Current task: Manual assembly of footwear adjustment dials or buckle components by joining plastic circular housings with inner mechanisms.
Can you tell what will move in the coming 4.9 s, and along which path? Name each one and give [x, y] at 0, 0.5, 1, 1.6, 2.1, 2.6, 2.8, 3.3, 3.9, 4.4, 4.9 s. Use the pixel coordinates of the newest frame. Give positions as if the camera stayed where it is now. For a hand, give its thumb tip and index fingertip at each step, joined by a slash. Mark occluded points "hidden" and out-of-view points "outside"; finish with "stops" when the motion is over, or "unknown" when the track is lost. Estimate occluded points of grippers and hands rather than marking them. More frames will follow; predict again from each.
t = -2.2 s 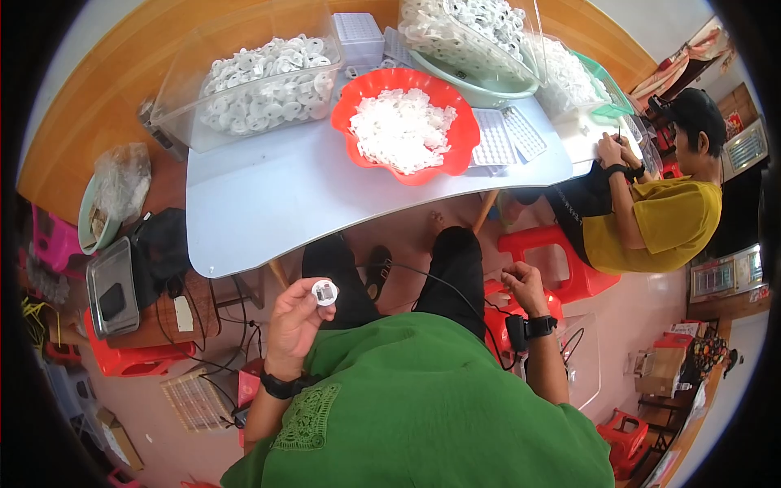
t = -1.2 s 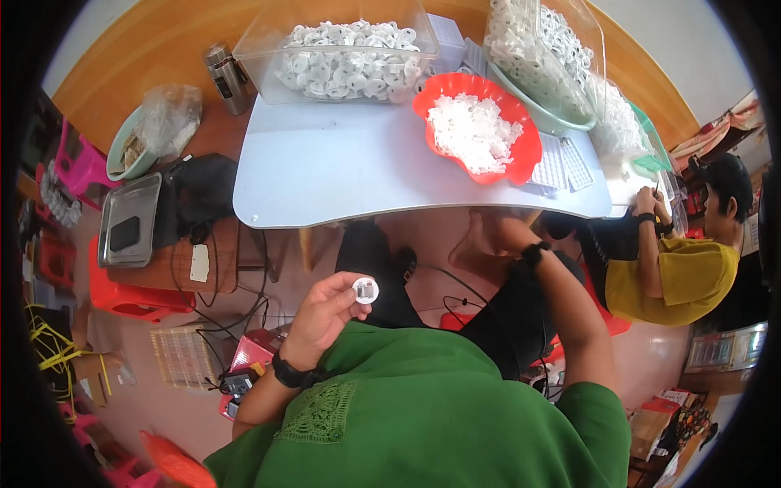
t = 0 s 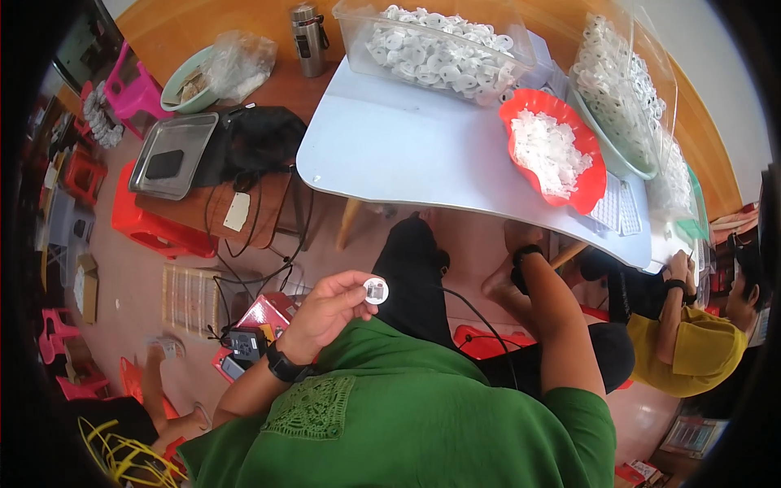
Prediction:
white round plastic housing: [375, 290] [383, 287] [393, 284] [456, 293] [460, 299] [485, 300] [492, 269] [500, 243] [516, 231] [513, 262] [500, 267]
right hand: [517, 228]/[518, 227] [513, 231]/[518, 229] [495, 241]/[492, 239] [475, 303]/[481, 298] [474, 308]/[477, 303] [504, 299]/[514, 288] [606, 246]/[604, 246] [623, 190]/[621, 190] [643, 209]/[643, 210] [528, 278]/[537, 266] [510, 289]/[519, 280]

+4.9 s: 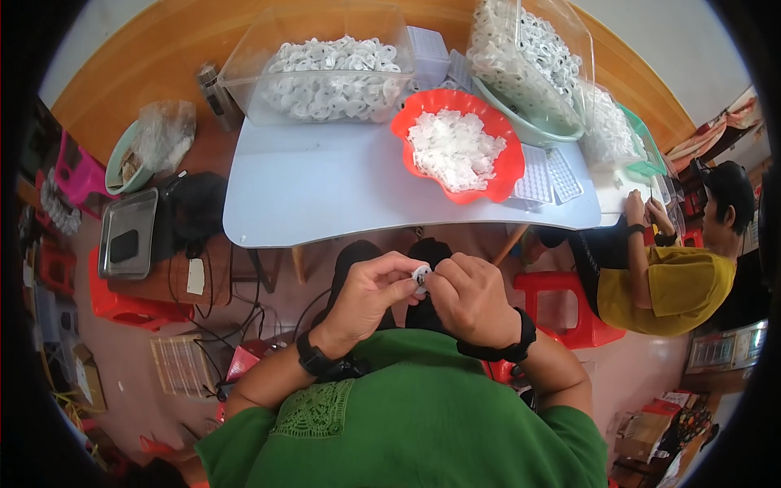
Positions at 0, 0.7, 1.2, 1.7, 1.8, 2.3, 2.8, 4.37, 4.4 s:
white round plastic housing: [421, 276] [424, 273] [427, 272] [430, 273] [429, 273] [423, 275] [413, 244] [410, 238] [409, 239]
left hand: [416, 282]/[426, 268] [422, 276]/[432, 264] [422, 276]/[432, 263] [430, 285]/[436, 268] [431, 285]/[437, 267] [429, 286]/[434, 272] [411, 248]/[418, 237] [398, 238]/[413, 228] [398, 238]/[413, 229]
right hand: [436, 293]/[440, 285] [437, 274]/[443, 264] [428, 273]/[433, 269] [440, 289]/[441, 278] [441, 287]/[441, 278] [436, 286]/[442, 280] [468, 216]/[471, 212] [454, 215]/[444, 206] [453, 218]/[443, 209]

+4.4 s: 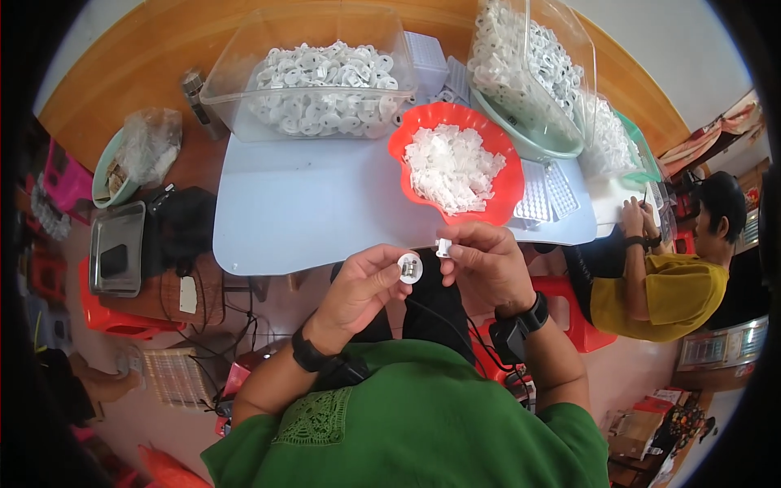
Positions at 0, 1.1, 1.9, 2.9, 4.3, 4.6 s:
small white plastic cover: [443, 248] [433, 272] [414, 277] stops
left hand: [398, 269]/[413, 257] [402, 272]/[417, 259] [398, 276]/[414, 260] [409, 283]/[421, 263] [397, 268]/[419, 262] [413, 276]/[422, 266]
right hand: [454, 248]/[444, 238] [439, 271]/[433, 257] [422, 273]/[422, 268] [425, 278]/[431, 270] [428, 273]/[425, 272] [419, 280]/[422, 279]

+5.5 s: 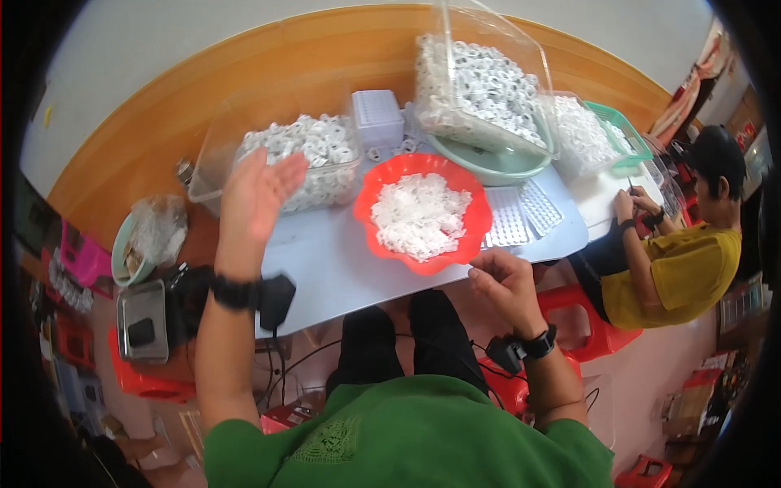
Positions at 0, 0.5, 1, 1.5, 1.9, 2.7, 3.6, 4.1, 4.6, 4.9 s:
white round plastic housing: hidden hidden hidden hidden hidden [410, 314] [408, 328] [381, 316] [381, 306] [382, 305]
left hand: [266, 153]/[281, 149] [332, 291]/[345, 288] [321, 290]/[335, 284] [316, 290]/[330, 284] [318, 291]/[332, 284] [397, 328]/[405, 295] [410, 342]/[411, 321] [375, 319]/[385, 302] [374, 313]/[383, 296] [376, 311]/[383, 296]
right hand: [474, 273]/[475, 268] [543, 161]/[543, 163] [546, 187]/[547, 191] [530, 137]/[531, 135] [542, 134]/[540, 132] [424, 313]/[424, 311] [418, 334]/[421, 330] [535, 231]/[536, 232] [539, 197]/[537, 198] [520, 201]/[520, 198]

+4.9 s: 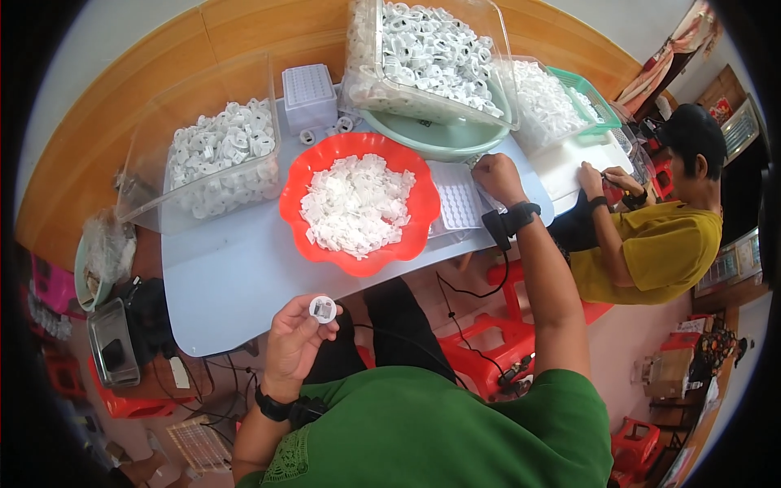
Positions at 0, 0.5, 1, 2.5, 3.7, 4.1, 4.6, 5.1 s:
white round plastic housing: [322, 310] [323, 313] [349, 314] [337, 333] [331, 310] [326, 316] [337, 325] [329, 341]
left hand: [316, 318]/[323, 298] [314, 321]/[324, 303] [336, 324]/[346, 302] [341, 344]/[340, 317] [322, 317]/[329, 300] [317, 323]/[324, 306] [332, 337]/[336, 313] [334, 354]/[331, 329]
right hand: [476, 174]/[475, 171] [489, 167]/[488, 171] [441, 253]/[439, 250] [350, 336]/[351, 334] [478, 167]/[474, 165] [492, 174]/[493, 171] [392, 310]/[388, 305] [343, 342]/[340, 339]

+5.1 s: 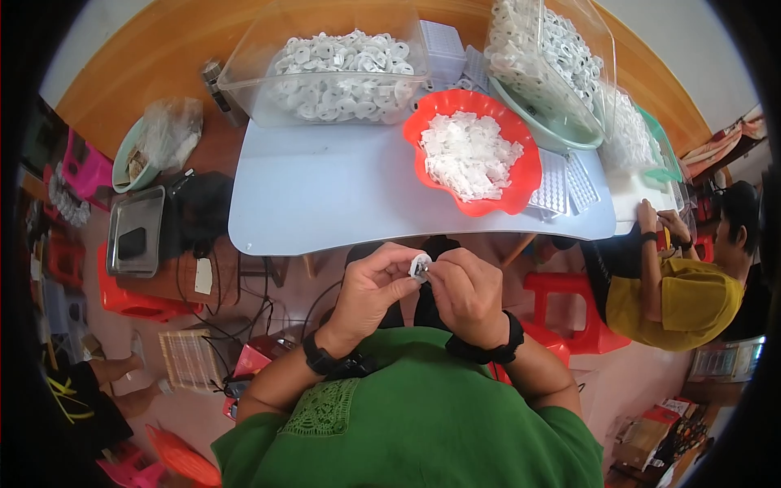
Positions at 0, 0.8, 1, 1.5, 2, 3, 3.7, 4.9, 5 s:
white round plastic housing: [420, 267] [416, 265] [415, 264] [414, 260] [416, 262] [415, 260] [419, 260] [436, 276] [434, 278]
left hand: [419, 282]/[423, 257] [417, 277]/[421, 253] [415, 276]/[420, 252] [415, 272]/[420, 248] [415, 273]/[423, 250] [416, 268]/[422, 247] [419, 268]/[428, 249] [438, 295]/[444, 266] [438, 294]/[444, 265]
right hand: [434, 271]/[438, 266] [427, 267]/[433, 265] [427, 267]/[432, 268] [422, 267]/[431, 265] [427, 266]/[433, 265] [429, 263]/[433, 262] [427, 260]/[439, 258] [446, 286]/[450, 281] [445, 286]/[449, 282]

